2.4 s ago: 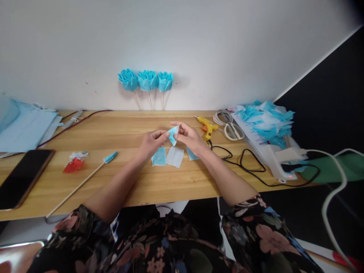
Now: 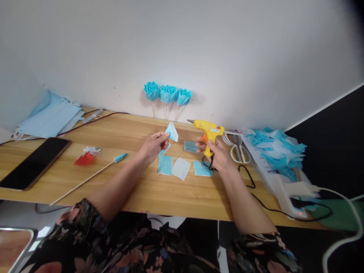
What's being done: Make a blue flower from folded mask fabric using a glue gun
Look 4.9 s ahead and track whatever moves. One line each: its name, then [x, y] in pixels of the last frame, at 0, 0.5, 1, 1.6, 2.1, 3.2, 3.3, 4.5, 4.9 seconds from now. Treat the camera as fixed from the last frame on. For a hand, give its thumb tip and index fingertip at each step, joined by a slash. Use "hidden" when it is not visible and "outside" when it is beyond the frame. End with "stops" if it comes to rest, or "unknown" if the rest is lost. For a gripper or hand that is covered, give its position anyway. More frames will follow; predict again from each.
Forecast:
yellow hot glue gun: [210, 132] [201, 137] [201, 138] [200, 138] [200, 139] [198, 139] [199, 139] [200, 141] [203, 137]
right hand: [205, 139]/[202, 137] [201, 139]/[194, 147] [199, 140]/[193, 148] [198, 142]/[193, 151] [197, 143]/[195, 153] [196, 143]/[193, 153] [196, 143]/[194, 153] [197, 145]/[192, 151] [200, 141]/[195, 150]

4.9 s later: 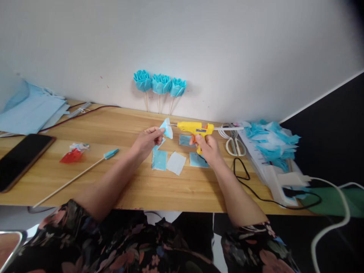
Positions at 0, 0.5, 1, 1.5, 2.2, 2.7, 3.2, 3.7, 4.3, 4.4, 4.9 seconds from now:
yellow hot glue gun: [198, 130] [197, 131] [197, 131] [197, 131] [197, 132] [198, 132] [201, 129] [228, 120] [219, 140] [218, 139] [208, 138]
right hand: [196, 134]/[190, 144] [194, 135]/[192, 146] [193, 136]/[193, 146] [195, 135]/[192, 146] [193, 136]/[195, 147] [194, 136]/[189, 140] [199, 132]/[192, 133] [232, 118]/[225, 124] [221, 137]/[220, 140] [220, 138]/[218, 139] [213, 146]/[210, 144]

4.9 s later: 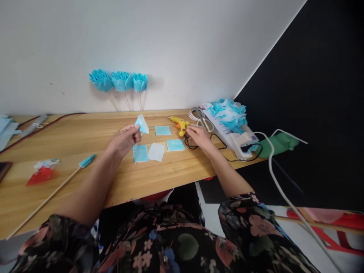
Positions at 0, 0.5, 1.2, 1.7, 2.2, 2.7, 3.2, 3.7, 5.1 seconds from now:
folded blue and white mask fabric petal: [142, 124] [143, 124] [142, 125] [144, 126] [143, 124] [146, 128] [142, 126] [141, 125] [149, 125]
left hand: [141, 125]/[135, 133] [142, 124]/[136, 133] [142, 124]/[136, 133] [142, 126]/[139, 133] [141, 126]/[138, 135] [142, 129]/[140, 139] [139, 128]/[136, 138] [137, 126]/[133, 138] [148, 127]/[146, 133]
right hand: [186, 129]/[183, 129] [185, 148]/[181, 149] [174, 141]/[172, 144] [157, 121]/[152, 118] [159, 124]/[153, 118] [162, 122]/[156, 119] [161, 122]/[155, 119] [158, 125]/[152, 123] [151, 131]/[157, 136]

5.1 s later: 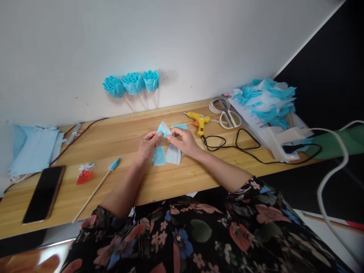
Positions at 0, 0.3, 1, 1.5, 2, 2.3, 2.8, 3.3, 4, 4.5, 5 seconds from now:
folded blue and white mask fabric petal: [164, 130] [161, 129] [167, 130] [167, 131] [166, 133] [165, 133] [164, 133] [164, 133] [166, 137] [167, 133] [167, 130]
right hand: [166, 136]/[173, 141] [171, 130]/[169, 137] [166, 136]/[169, 135] [169, 134]/[173, 136] [168, 137]/[170, 138] [167, 138]/[170, 139] [167, 138]/[167, 137] [165, 139]/[163, 124] [167, 139]/[162, 126] [169, 137]/[165, 122] [168, 135]/[167, 119]

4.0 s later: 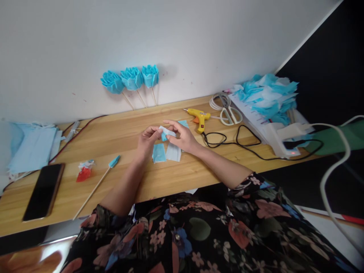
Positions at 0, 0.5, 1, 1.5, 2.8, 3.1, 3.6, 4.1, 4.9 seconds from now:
folded blue and white mask fabric petal: [166, 133] [167, 130] [166, 127] [166, 129] [160, 126] stops
right hand: [167, 136]/[162, 123] [169, 133]/[165, 119] [168, 132]/[166, 115] [168, 134]/[164, 118] [172, 124]/[167, 117] [168, 131]/[163, 121] [171, 126]/[165, 122] [171, 130]/[165, 122] [168, 132]/[166, 132]

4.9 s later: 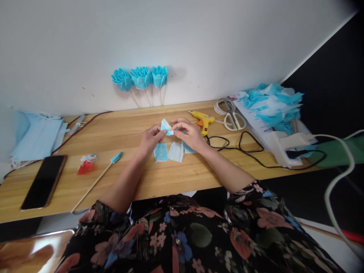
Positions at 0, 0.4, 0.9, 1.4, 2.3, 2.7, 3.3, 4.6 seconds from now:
folded blue and white mask fabric petal: [166, 127] [165, 128] [166, 127] [166, 128] [167, 128] [167, 129] [167, 130] [171, 135]
left hand: [169, 130]/[163, 136] [166, 129]/[160, 136] [168, 127]/[163, 135] [171, 132]/[163, 136] [170, 132]/[165, 137] [173, 133]/[165, 137] [172, 135]/[166, 138] [175, 138]/[169, 141]
right hand: [173, 132]/[171, 132] [174, 134]/[168, 129] [171, 134]/[170, 133] [171, 134]/[171, 134] [172, 133]/[170, 122] [172, 134]/[169, 122] [173, 132]/[169, 123] [173, 129]/[169, 127]

